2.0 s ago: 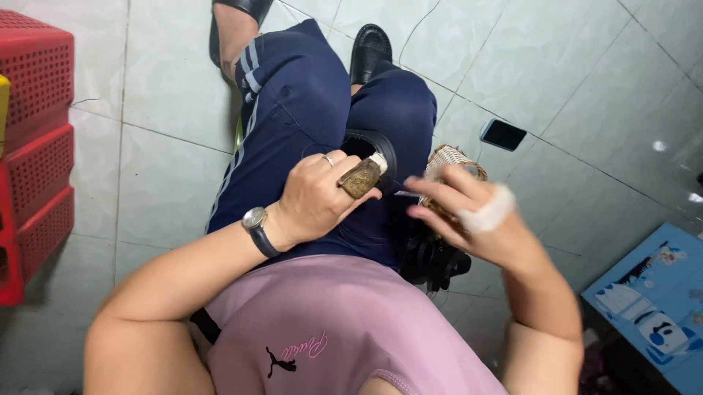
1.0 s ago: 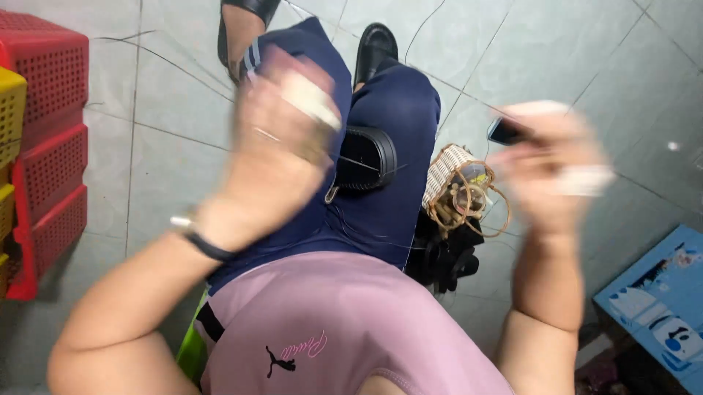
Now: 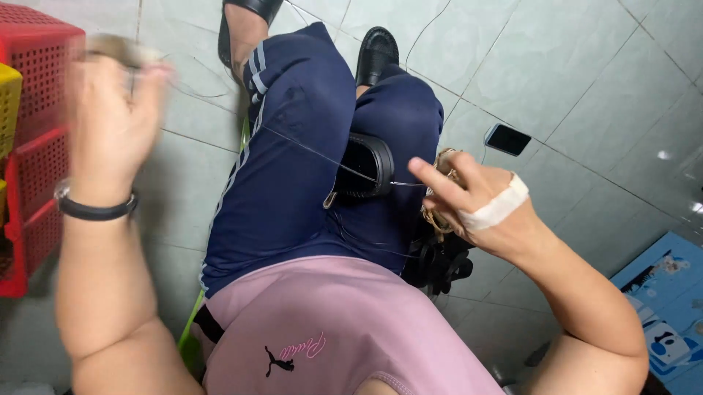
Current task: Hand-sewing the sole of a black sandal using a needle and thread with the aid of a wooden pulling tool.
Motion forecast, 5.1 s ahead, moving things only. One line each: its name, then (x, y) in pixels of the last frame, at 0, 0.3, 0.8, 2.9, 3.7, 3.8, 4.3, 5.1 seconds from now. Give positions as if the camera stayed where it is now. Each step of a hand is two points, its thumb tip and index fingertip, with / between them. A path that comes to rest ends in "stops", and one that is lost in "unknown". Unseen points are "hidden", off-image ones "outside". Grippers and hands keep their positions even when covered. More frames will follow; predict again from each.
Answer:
black slide sandal: (364, 166) (368, 171) (375, 161) (365, 173) (374, 166) (373, 166) (374, 188) (350, 205)
wooden-handled sewing awl: (442, 187) (432, 184) (424, 185) (679, 165) (435, 181) (432, 187) (422, 211) (409, 288)
dark sewing thread: (330, 160) (354, 183) hidden (357, 175) (381, 136) (378, 134) (387, 181) (399, 243)
left hand: (188, 85)/(172, 93) (350, 186)/(345, 159) (389, 186)/(373, 161) (268, 128)/(282, 90) (378, 197)/(365, 172) (378, 200)/(357, 171) (378, 216)/(381, 156) (373, 287)/(381, 236)
right hand: (436, 192)/(416, 168) (436, 183)/(398, 171) (422, 193)/(396, 170) (697, 152)/(702, 140) (405, 167)/(396, 155) (397, 171)/(391, 160) (387, 198)/(388, 170) (390, 275)/(382, 268)

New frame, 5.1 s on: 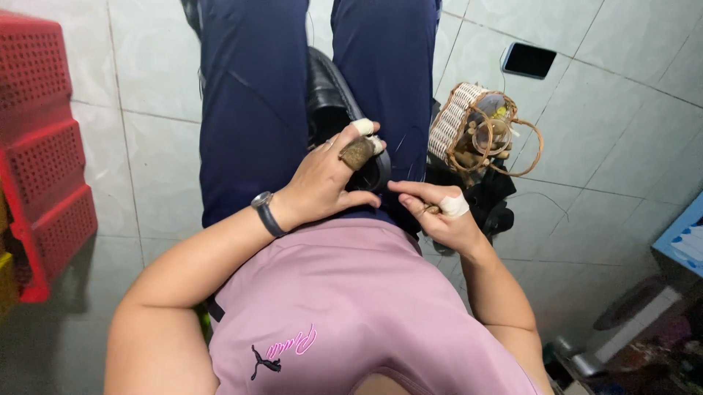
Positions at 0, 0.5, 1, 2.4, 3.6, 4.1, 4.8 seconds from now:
black slide sandal: (338, 115) (330, 124) (342, 131) (350, 111) (351, 115) (346, 121) (351, 123)
wooden-handled sewing awl: (429, 208) (425, 227) (420, 216) (425, 191) (464, 205) (385, 198) (433, 187)
dark sewing thread: (404, 148) (284, 132) hidden (260, 157) (406, 180) (350, 191) (352, 157)
left hand: (384, 211)/(382, 144) (382, 196)/(377, 171) unknown
right hand: (404, 198)/(393, 190) (398, 214)/(391, 201) (399, 208)/(393, 187) (417, 183)/(388, 161) (460, 215)/(438, 183) (367, 198)/(363, 195) (403, 193)/(430, 148)

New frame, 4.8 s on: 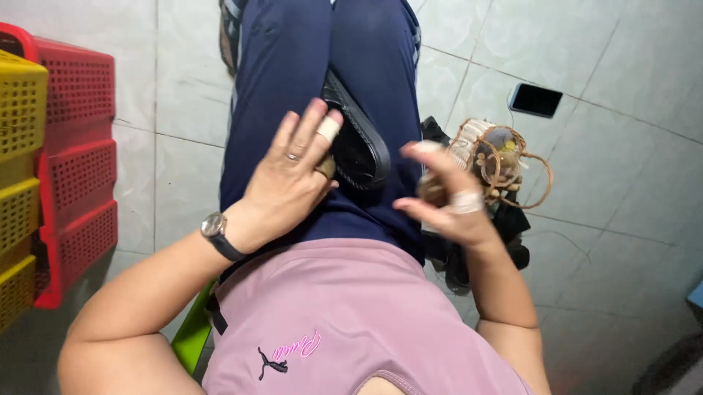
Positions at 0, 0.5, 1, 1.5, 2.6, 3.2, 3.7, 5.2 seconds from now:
wooden-handled sewing awl: (432, 190) (415, 179) (428, 176) (429, 175) (408, 183) (409, 203) (701, 242) (418, 169)
dark sewing thread: (353, 156) (355, 125) (312, 148) (286, 135) (290, 148) (354, 187) (309, 151) (332, 159)
left hand: (332, 184)/(327, 149) (345, 80)/(349, 107) (149, 80)/(111, 64) (379, 179)/(366, 154) (365, 187)/(366, 164) (350, 194)/(346, 165) (264, 139)/(255, 141) (284, 148)/(291, 110)
right hand: (404, 197)/(428, 152) (396, 162)/(373, 149) (412, 186)/(393, 161) (423, 178)/(389, 163) (396, 189)/(384, 168) (380, 203)/(372, 201) outside (412, 177)/(382, 160)

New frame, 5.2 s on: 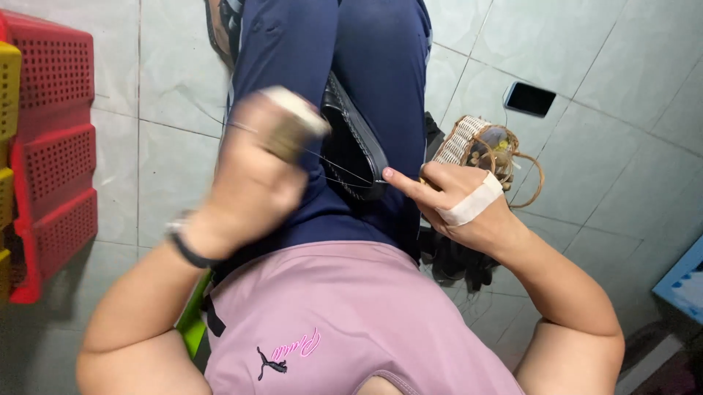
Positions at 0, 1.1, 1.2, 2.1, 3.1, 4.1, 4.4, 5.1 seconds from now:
black slide sandal: (354, 134) (337, 137) (339, 136) (342, 147) (340, 155) stops
wooden-handled sewing awl: (426, 182) (389, 216) (387, 216) (378, 219) (385, 245) (483, 267) (562, 244) (392, 211)
dark sewing thread: (341, 169) (249, 140) (241, 137) (270, 172) (282, 134) (325, 205) (304, 200) (337, 167)
left hand: (290, 154)/(299, 115) (238, 139)/(240, 124) (199, 135)/(196, 104) (351, 246)/(341, 235) (350, 230)/(334, 218) (314, 206)/(311, 197) (236, 172)/(255, 121) (336, 106)/(335, 129)
right hand: (419, 189)/(390, 171) (383, 222)/(383, 202) (381, 221)/(381, 202) (373, 223)/(369, 209) (365, 243)/(361, 237) (519, 289)/(531, 290) (597, 220)/(600, 216) (376, 194)/(353, 187)

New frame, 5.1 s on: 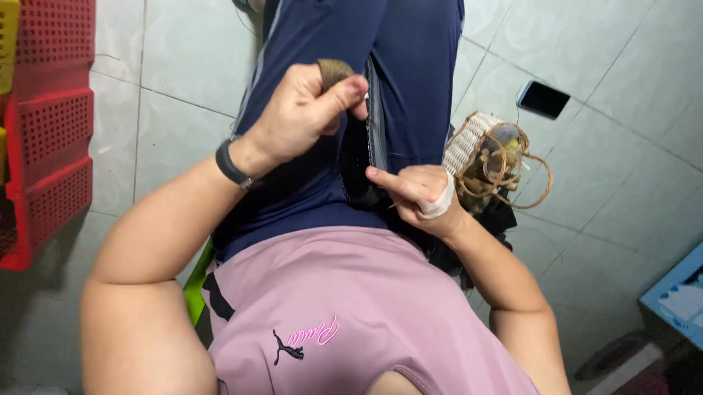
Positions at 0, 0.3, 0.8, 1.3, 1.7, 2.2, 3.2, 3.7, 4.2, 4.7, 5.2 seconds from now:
wooden-handled sewing awl: (409, 200) (427, 220) (418, 202) (418, 202) (419, 200) (400, 203) (445, 216) (384, 210) (637, 184) (542, 187) (429, 190)
dark sewing thread: (357, 148) (323, 146) (274, 142) (283, 148) (284, 148) (293, 165) (400, 206) (351, 200) (318, 172) (379, 182) (365, 181)
left hand: (363, 81)/(359, 106) (375, 228)/(367, 217) (361, 210)/(354, 179) (368, 204)/(365, 177) (369, 202)/(366, 173) (371, 204)/(357, 182) (378, 202)/(376, 174) (351, 217)/(365, 171) (133, 99)/(155, 51) (371, 186)/(382, 214) (377, 218)/(378, 207)
right hand: (392, 181)/(370, 171) (406, 223)/(407, 203) (406, 208)/(384, 190) (412, 209)/(383, 188) (415, 207)/(383, 185) (395, 205)/(382, 188) (438, 230)/(422, 193) (362, 215)/(358, 207) outside/(688, 131) (398, 194)/(395, 200) (395, 197)/(391, 159)

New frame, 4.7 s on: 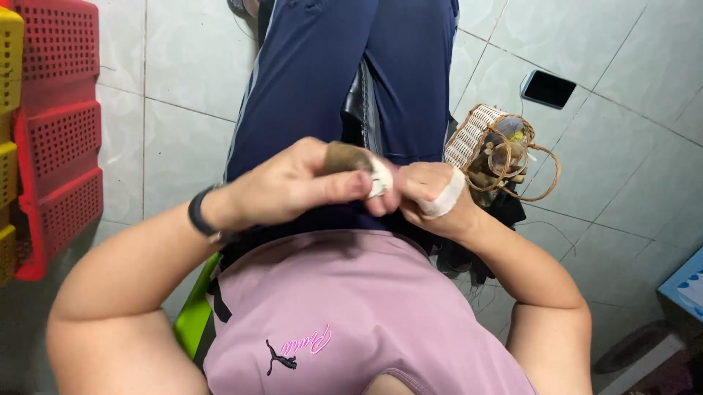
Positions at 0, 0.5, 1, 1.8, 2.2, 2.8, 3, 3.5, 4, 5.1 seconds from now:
black slide sandal: (361, 121) (364, 120) (361, 123) (362, 111) (369, 97) (372, 100) (372, 107) (377, 104) (376, 111) (373, 109)
wooden-handled sewing awl: (546, 179) (429, 187) (421, 175) (393, 205) (399, 198) (392, 192) (394, 199) (459, 225) (409, 220) (409, 202)
dark sewing thread: (376, 181) (362, 179) (353, 177) (264, 161) (268, 163) (267, 172) (267, 173) (406, 198) (366, 203) (347, 192)
left hand: (366, 186)/(380, 213) (378, 216)/(379, 205) (323, 166)/(327, 152) (373, 213)/(366, 181) (373, 204)/(360, 177) (368, 214)/(355, 206) (362, 206)/(373, 198) (390, 197)/(388, 183) (357, 226)/(352, 206) (340, 194)/(325, 189)
right hand: (399, 191)/(396, 197) (395, 194)/(389, 156) (414, 185)/(385, 171) (389, 208)/(376, 193) (391, 202)/(386, 190) (390, 195)/(384, 181) (387, 197)/(382, 183) (464, 233)/(430, 201) (388, 222)/(384, 221) (390, 204)/(393, 179)

